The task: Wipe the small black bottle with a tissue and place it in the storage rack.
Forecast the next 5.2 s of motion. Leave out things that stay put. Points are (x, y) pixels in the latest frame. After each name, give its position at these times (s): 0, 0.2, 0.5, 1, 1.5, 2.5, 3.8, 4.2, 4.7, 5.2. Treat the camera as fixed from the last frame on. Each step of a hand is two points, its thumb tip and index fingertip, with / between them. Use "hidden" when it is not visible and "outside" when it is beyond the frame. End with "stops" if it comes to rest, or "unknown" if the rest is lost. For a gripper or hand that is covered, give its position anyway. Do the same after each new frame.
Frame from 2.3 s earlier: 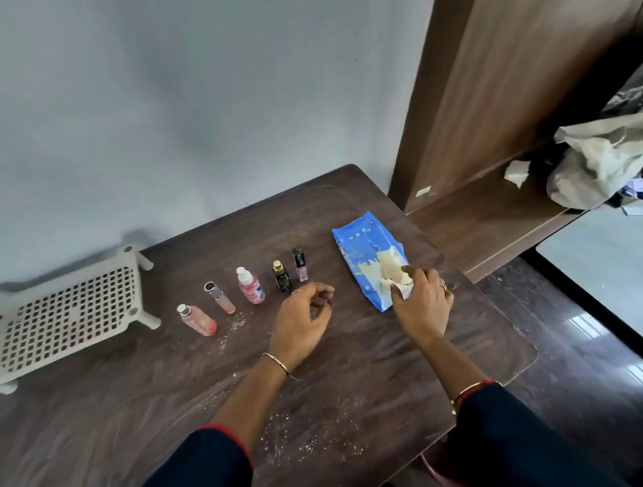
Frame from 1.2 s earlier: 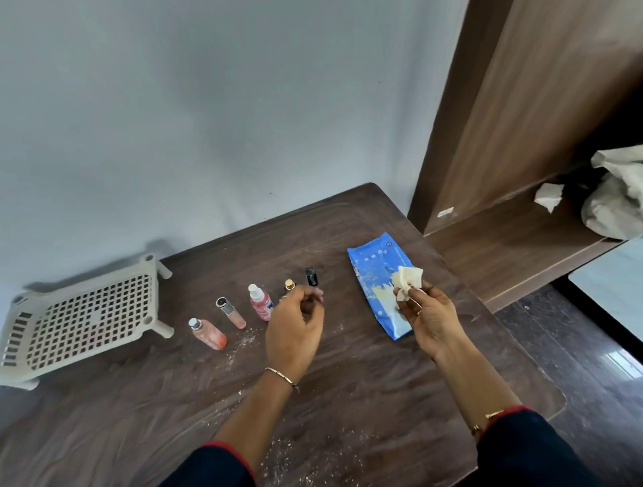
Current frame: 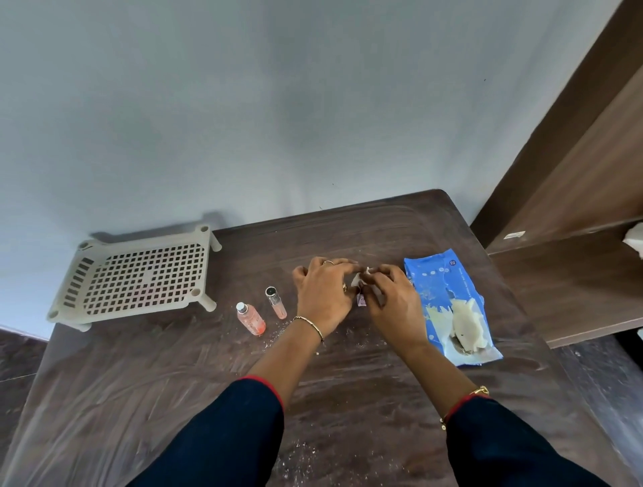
white tissue: (359, 278) (361, 276) (365, 278) (367, 279) (368, 278) (372, 280) (365, 303) (377, 281) (368, 294) (373, 295)
left hand: (355, 282)/(361, 263) (362, 280)/(362, 260) (366, 281)/(366, 264) (364, 284)/(368, 265) (360, 290)/(368, 269) (349, 289)/(362, 269) (370, 275)/(375, 270) (372, 278)/(367, 277) (372, 282)/(368, 282) (383, 278)/(374, 278)
right hand: (368, 291)/(367, 277) (373, 290)/(370, 280) (375, 292)/(373, 280) (375, 295)/(375, 283) (373, 288)/(373, 282) (377, 289)/(374, 283) (370, 306)/(372, 304) (371, 291)/(377, 283) (364, 298)/(369, 298) (377, 300)/(380, 295)

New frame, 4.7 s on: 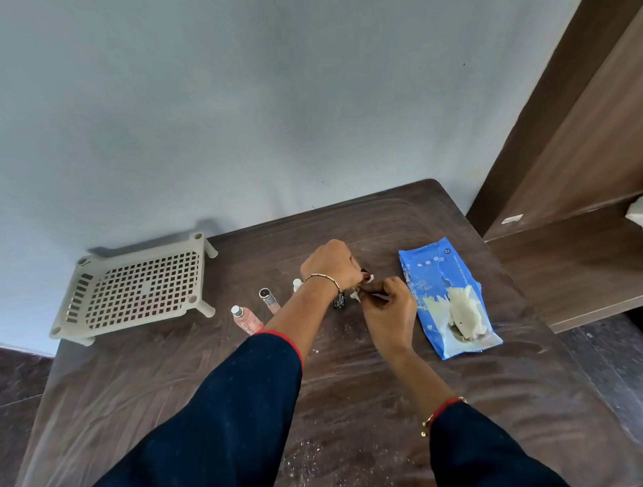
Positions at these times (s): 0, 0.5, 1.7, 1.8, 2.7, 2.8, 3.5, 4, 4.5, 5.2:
white tissue: (362, 288) (367, 289) (366, 276) (366, 277) (366, 285) (369, 285) (342, 333) (323, 381) (294, 375) (299, 456)
black-capped lip gloss bottle: (360, 285) hidden (360, 287) (360, 286) (360, 272) (360, 269) (322, 309) (292, 349) (299, 390) (290, 434)
left hand: (364, 276)/(361, 276) (375, 270)/(367, 271) (371, 261)/(358, 269) (373, 263)/(358, 270) (366, 271)/(364, 257) (362, 266)/(357, 254) (312, 291)/(314, 281) (273, 329)/(280, 308) (282, 369)/(289, 342) (275, 413)/(283, 406)
right hand: (359, 292)/(363, 292) (372, 293)/(374, 288) (362, 279)/(373, 271) (361, 282)/(373, 274) (363, 287)/(369, 280) (366, 287)/(372, 280) (351, 341)/(345, 330) (338, 387)/(320, 381) (309, 379)/(288, 371) (312, 446)/(292, 463)

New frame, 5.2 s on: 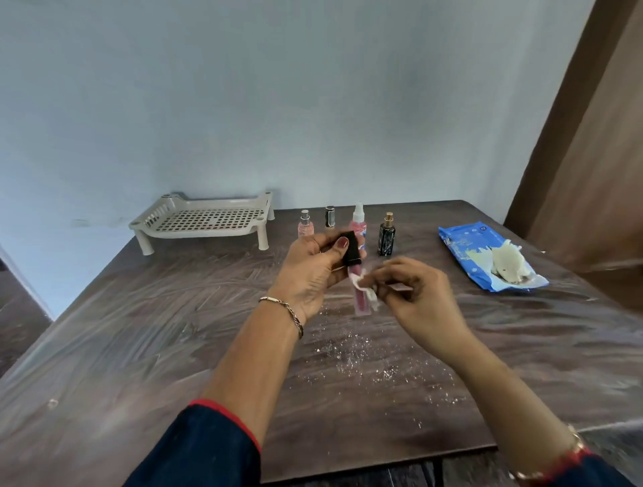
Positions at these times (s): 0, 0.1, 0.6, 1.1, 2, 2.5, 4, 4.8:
white tissue: (365, 288) (358, 272) (361, 319) (352, 277) (339, 271) (337, 291) (353, 347) (341, 317)
black-capped lip gloss bottle: (356, 274) (356, 281) (347, 280) (356, 307) (344, 312) (337, 309) (331, 294) (344, 300)
left hand: (348, 246)/(357, 237) (351, 251)/(362, 242) (337, 257)/(346, 240) (347, 259)/(360, 251) (345, 265)/(365, 248) (335, 263)/(360, 256) (320, 276)/(342, 260) (349, 333)/(343, 299)
right hand: (376, 289)/(361, 283) (372, 278)/(358, 269) (375, 324)/(359, 313) (365, 276)/(347, 266) (356, 279)/(340, 268) (351, 305)/(338, 284) (343, 337)/(354, 336) (355, 343)/(344, 316)

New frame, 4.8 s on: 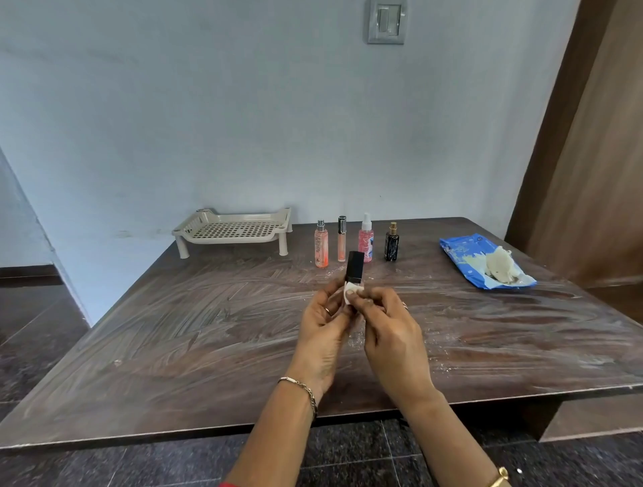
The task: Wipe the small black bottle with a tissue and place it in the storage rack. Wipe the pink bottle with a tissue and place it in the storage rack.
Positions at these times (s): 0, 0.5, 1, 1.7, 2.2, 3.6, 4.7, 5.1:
white tissue: (352, 292) (369, 264) (369, 279) (343, 301) (324, 258) (295, 234) (356, 253) (353, 255)
black-capped lip gloss bottle: (354, 280) (360, 291) (351, 291) (326, 273) (273, 223) (271, 214) stops
left hand: (358, 307)/(353, 280) (369, 313)/(359, 286) (361, 306)/(355, 281) (335, 282)/(338, 263) (279, 226)/(275, 212) (269, 222)/(268, 212) (317, 213)/(319, 211) (321, 218)/(326, 218)
right hand: (363, 312)/(353, 292) (381, 279)/(368, 251) (370, 284)/(369, 271) (341, 309)/(338, 294) (324, 255)/(326, 247) (293, 231)/(294, 228) (356, 254)/(358, 248) (354, 257)/(355, 250)

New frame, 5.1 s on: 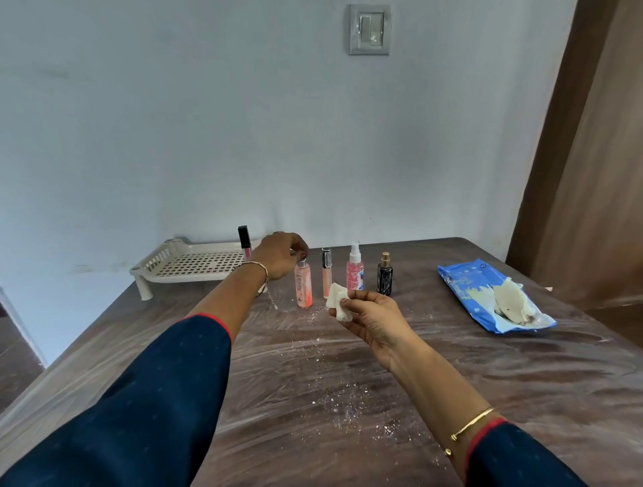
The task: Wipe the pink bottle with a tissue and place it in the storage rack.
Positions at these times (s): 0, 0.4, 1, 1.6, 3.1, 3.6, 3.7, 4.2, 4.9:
white tissue: (339, 301) (333, 300) (365, 332) (294, 398) (266, 380) (264, 399) (260, 379) (290, 373) (296, 382)
peach-pink spray bottle with silver top: (303, 282) (306, 287) (310, 368) (300, 395) (275, 405) (264, 407) (262, 410) (280, 399) (281, 403)
left hand: (301, 252)/(307, 252) (302, 258)/(308, 255) (310, 319)/(307, 313) (302, 347)/(304, 338) (278, 357)/(282, 342) (263, 365)/(271, 343) (260, 368)/(270, 344) (277, 364)/(285, 344) (280, 370)/(283, 349)
right hand: (340, 303)/(341, 295) (334, 301)/(338, 294) (364, 339)/(366, 319) (311, 408)/(298, 380) (274, 400)/(265, 382) (276, 408)/(265, 396) (274, 385)/(265, 377) (291, 374)/(287, 365) (297, 392)/(282, 380)

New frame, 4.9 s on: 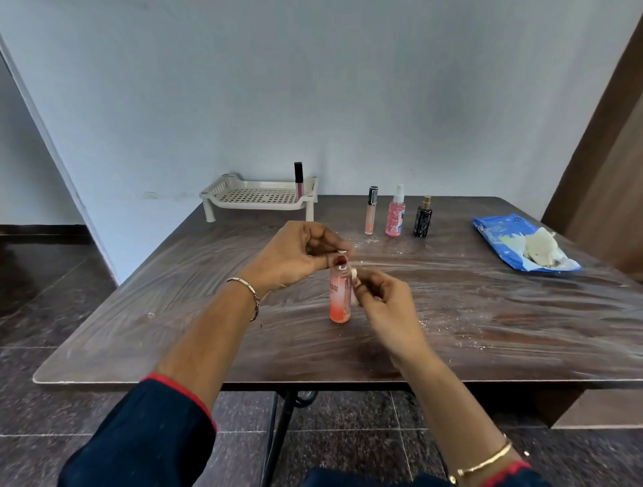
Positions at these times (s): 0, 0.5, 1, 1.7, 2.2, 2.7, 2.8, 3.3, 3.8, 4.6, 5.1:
white tissue: (354, 275) (335, 266) (340, 316) (323, 316) (324, 271) (327, 278) (333, 253) (318, 300) (315, 275) (330, 236) (346, 262)
peach-pink spray bottle with silver top: (341, 289) (335, 284) (339, 281) (328, 280) (322, 282) (318, 267) (327, 269) (317, 268) (315, 277) (329, 287) (321, 272)
left hand: (345, 261)/(346, 248) (334, 258)/(333, 242) (359, 250)/(349, 238) (339, 252)/(343, 238) (334, 254)/(336, 234) (329, 270)/(320, 242) (330, 270)/(329, 248) (314, 260)/(322, 258) (308, 264)/(330, 257) (335, 270)/(344, 267) (335, 273)/(330, 267)
right hand: (354, 282)/(342, 273) (337, 272)/(332, 263) (349, 316)/(349, 312) (336, 314)/(330, 311) (331, 278)/(332, 273) (336, 278)/(332, 271) (342, 255)/(336, 243) (334, 314)/(317, 298) (331, 284)/(316, 274) (344, 259)/(334, 240) (349, 256)/(336, 241)

